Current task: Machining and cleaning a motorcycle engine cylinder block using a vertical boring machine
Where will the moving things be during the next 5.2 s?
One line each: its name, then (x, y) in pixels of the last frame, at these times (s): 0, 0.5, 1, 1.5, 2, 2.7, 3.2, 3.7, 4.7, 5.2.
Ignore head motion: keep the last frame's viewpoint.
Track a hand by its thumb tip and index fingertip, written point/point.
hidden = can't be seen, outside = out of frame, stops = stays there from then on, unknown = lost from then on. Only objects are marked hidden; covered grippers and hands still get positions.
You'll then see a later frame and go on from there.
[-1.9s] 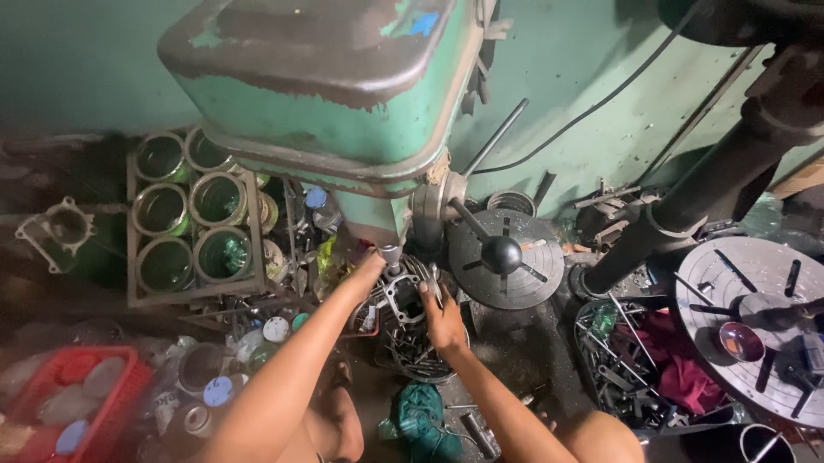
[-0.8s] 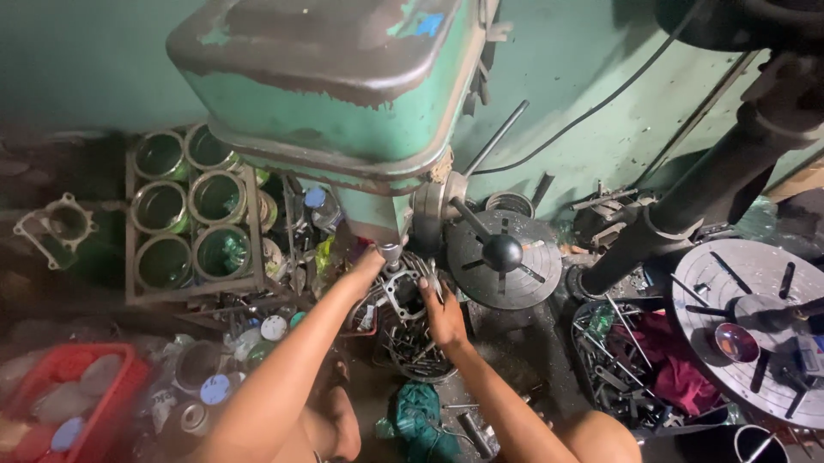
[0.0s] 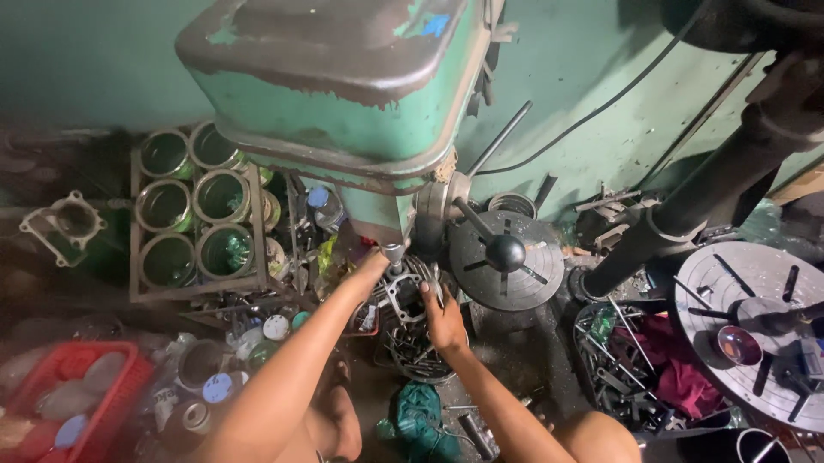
left hand: (407, 239)/(406, 251) (408, 241)/(405, 253) (400, 244)/(403, 259) (406, 245)/(407, 258) (409, 245)/(405, 258) (395, 251)/(398, 262) (397, 251)/(396, 261) (401, 249)/(400, 259) (396, 251)/(398, 262) (394, 248)/(397, 260)

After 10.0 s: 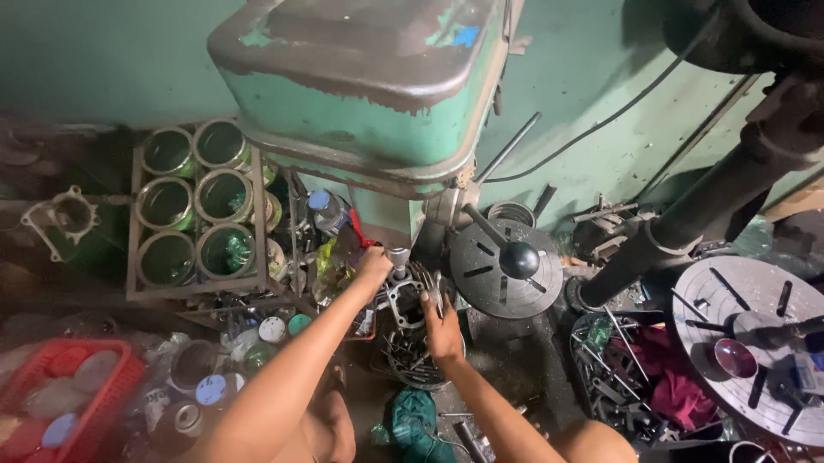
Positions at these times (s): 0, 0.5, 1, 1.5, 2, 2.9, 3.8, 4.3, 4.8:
finned metal engine cylinder block: (411, 301) (410, 302) (413, 303) (411, 313) (451, 335) (507, 443) (502, 460) (472, 415) (478, 409)
small metal piston: hidden hidden hidden hidden hidden (512, 436) outside (478, 430) (499, 390)
slim steel wrench: (438, 291) (438, 292) (439, 293) (439, 303) (482, 318) hidden (572, 435) (539, 414) (545, 435)
left hand: (395, 257)/(400, 264) (398, 257)/(404, 265) (398, 256)/(401, 269) (383, 233)/(391, 240) (291, 177)/(298, 176) (476, 453)/(488, 388) outside/(481, 413) (466, 434)/(459, 347) (477, 435)/(473, 364)
right hand: (422, 289)/(442, 294) (422, 290)/(442, 293) (423, 292)/(440, 295) (420, 305)/(432, 308) (463, 330)/(464, 320) outside/(532, 380) (522, 436)/(534, 409) (493, 434)/(508, 379) (497, 412)/(496, 378)

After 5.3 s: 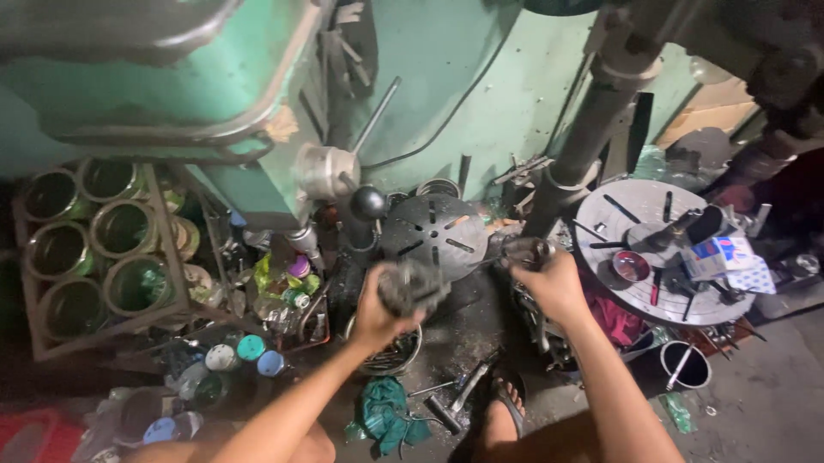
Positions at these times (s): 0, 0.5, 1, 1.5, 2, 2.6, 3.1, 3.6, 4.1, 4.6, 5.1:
finned metal engine cylinder block: (411, 288) (432, 247) (433, 240) stops
teal cleaning rag: (389, 413) (389, 413) (393, 413) (405, 372) (400, 325) (381, 344) (387, 362) (374, 355) (372, 360) stops
small metal piston: (521, 253) (515, 248) (499, 254) (467, 284) (431, 317) (404, 328) (386, 341) (364, 342) (357, 341) stops
slim steel wrench: (546, 283) (526, 302) (517, 312) (500, 321) (457, 332) (439, 336) (446, 347) (422, 351) (415, 355) (411, 356) (431, 337)
left hand: (436, 314)/(403, 264) (441, 275)/(404, 240) (384, 401)/(365, 393) (403, 367)/(394, 380) (391, 350)/(391, 330) (361, 342)/(369, 324) (375, 348)/(386, 322) (358, 350)/(368, 332) (350, 352)/(364, 338) stops
right hand: (501, 267)/(505, 254) (501, 254)/(505, 254) (479, 277)/(483, 260) (458, 304)/(454, 290) (414, 340)/(410, 313) (404, 340)/(421, 319) (401, 339)/(399, 350) (393, 345)/(390, 338) (387, 351)/(380, 334) (384, 349)/(375, 329) (390, 355)/(374, 330)

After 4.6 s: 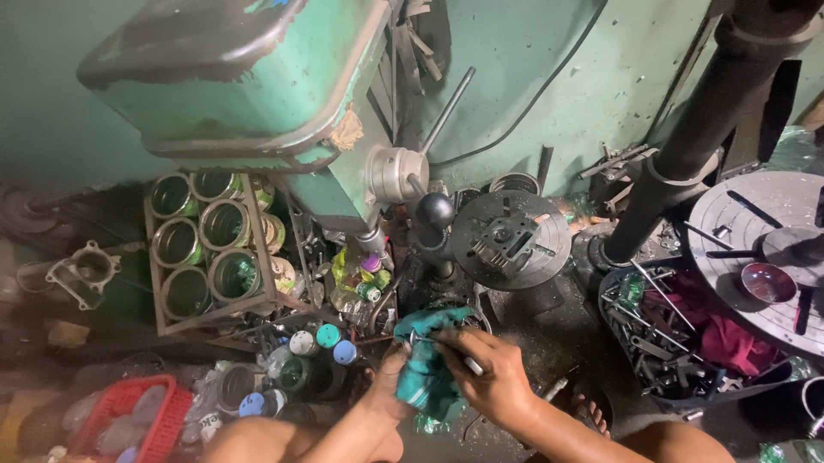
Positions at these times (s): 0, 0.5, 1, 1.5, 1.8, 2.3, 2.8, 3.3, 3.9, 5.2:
finned metal engine cylinder block: (505, 239) (505, 239) (505, 239) (505, 239) (505, 239) (505, 239) (501, 243) (495, 239) (553, 311) (509, 315)
teal cleaning rag: (431, 360) (431, 365) (439, 369) (469, 369) (479, 371) (433, 338) (424, 323) (425, 334) (470, 316) (462, 338)
slim steel wrench: (476, 367) (499, 348) hidden hidden hidden hidden hidden hidden hidden hidden
left hand: (412, 349)/(430, 341) (411, 346)/(430, 339) (417, 356)/(427, 348) (451, 344)/(463, 358) (457, 347)/(464, 357) (411, 313)/(420, 316) (395, 315)/(409, 310) (411, 314)/(414, 310) (472, 335)/(484, 315) (462, 354)/(477, 340)
right hand: (447, 355)/(438, 335) (453, 362)/(436, 336) (564, 286)/(566, 278) (764, 271)/(776, 275) (746, 268)/(756, 268) (561, 294)/(556, 322) (531, 238)/(542, 250) (514, 231)/(523, 237) (589, 298)/(583, 266) (516, 311)/(532, 260)

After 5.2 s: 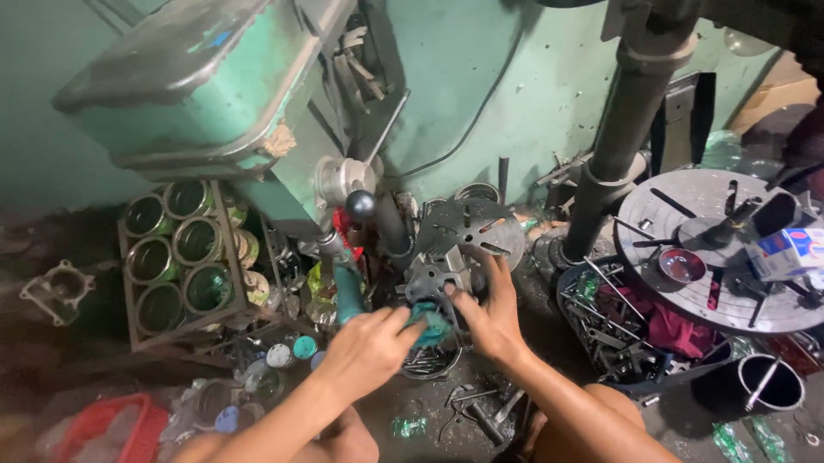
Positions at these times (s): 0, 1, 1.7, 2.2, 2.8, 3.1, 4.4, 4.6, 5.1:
finned metal engine cylinder block: (438, 293) (431, 309) (418, 303) (433, 310) (424, 299) (426, 301) (408, 321) stops
teal cleaning rag: (406, 322) (360, 293) (386, 323) (354, 350) (421, 345) (414, 369) (343, 350) (342, 350) (354, 334)
left hand: (406, 336)/(419, 322) (362, 300)/(366, 303) (398, 353)/(395, 352) (340, 335)/(346, 332) (396, 356)/(396, 354) (402, 351)/(411, 339) (374, 362)/(353, 352) (365, 363)/(351, 351) (365, 345)/(363, 352)
right hand: (449, 293)/(465, 250) (450, 280)/(445, 256) (434, 307)/(435, 267) (464, 295)/(450, 262) (432, 315)/(446, 264) (421, 321)/(441, 265) (441, 290)/(408, 275) (441, 296)/(407, 269) (443, 319)/(435, 260)

